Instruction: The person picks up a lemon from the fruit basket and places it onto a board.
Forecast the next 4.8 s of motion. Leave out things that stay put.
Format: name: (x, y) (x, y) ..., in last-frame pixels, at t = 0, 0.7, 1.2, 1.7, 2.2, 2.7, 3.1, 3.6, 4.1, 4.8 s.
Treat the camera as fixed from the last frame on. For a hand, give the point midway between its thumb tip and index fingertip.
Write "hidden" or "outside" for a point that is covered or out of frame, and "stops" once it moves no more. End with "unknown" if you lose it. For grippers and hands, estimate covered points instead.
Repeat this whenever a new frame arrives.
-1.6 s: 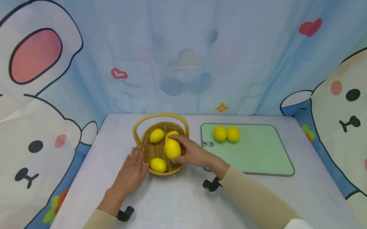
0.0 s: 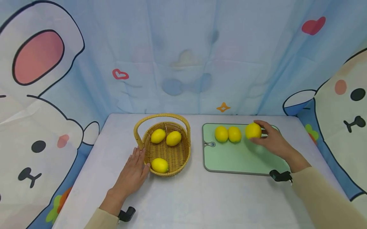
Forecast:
right hand: (259, 129) (257, 131) (257, 131) (256, 131) (256, 131) (258, 130) (259, 128) (249, 130) (221, 141) (174, 149)

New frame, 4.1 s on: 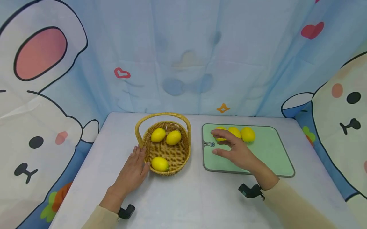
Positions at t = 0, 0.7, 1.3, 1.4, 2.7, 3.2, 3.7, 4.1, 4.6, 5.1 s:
yellow lemon: (159, 164) (159, 164) (159, 164) (159, 164) (158, 164) (158, 156) (169, 156) (203, 151) (227, 152) (225, 153)
right hand: (221, 141) (174, 148) (167, 159) (167, 160) (168, 162) (167, 156) (179, 155) (210, 150) (235, 151) (233, 151)

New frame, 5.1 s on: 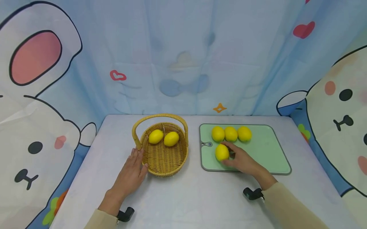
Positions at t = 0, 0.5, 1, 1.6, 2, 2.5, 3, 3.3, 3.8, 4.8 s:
yellow lemon: (171, 139) (171, 139) (171, 139) (171, 139) (171, 139) (171, 139) (171, 139) (171, 139) (171, 139) (170, 146)
right hand: (230, 150) (231, 150) (231, 149) (231, 149) (231, 149) (233, 145) (218, 146) (193, 150) (170, 137) (171, 139)

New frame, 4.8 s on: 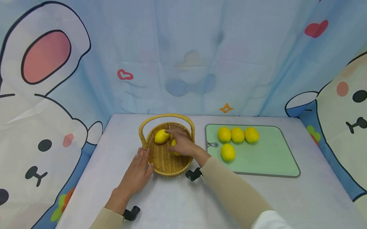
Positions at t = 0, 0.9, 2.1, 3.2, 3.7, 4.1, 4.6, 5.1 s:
yellow lemon: (175, 146) (164, 152) (158, 159) (162, 145) (168, 144) (178, 144) (215, 137) (246, 142)
right hand: (177, 139) (176, 151) (165, 158) (172, 145) (177, 143) (186, 144) (222, 137) (252, 140)

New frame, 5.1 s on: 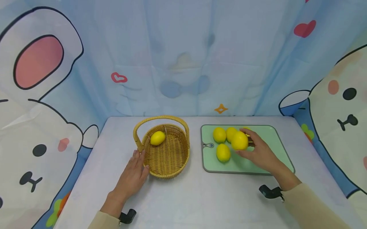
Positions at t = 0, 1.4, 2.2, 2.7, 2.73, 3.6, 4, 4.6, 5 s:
yellow lemon: (240, 141) (238, 151) stops
yellow lemon: (158, 138) (158, 138) (158, 138) (158, 138) (158, 138) (158, 138) (158, 138) (157, 139) (156, 148)
right hand: (246, 139) (244, 148) (245, 147) (245, 142) (245, 141) (175, 144) (167, 135) (168, 138) (168, 144)

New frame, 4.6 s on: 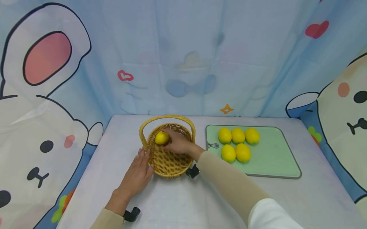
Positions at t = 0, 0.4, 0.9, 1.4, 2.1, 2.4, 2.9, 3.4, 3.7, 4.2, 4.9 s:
yellow lemon: (162, 138) (161, 147) (160, 156) (158, 154) (158, 154) (159, 149) (162, 150) (173, 147) (191, 144) (245, 136) (264, 152)
right hand: (173, 138) (172, 144) (170, 151) (169, 151) (166, 152) (168, 147) (172, 148) (183, 147) (201, 143) (251, 135) (270, 150)

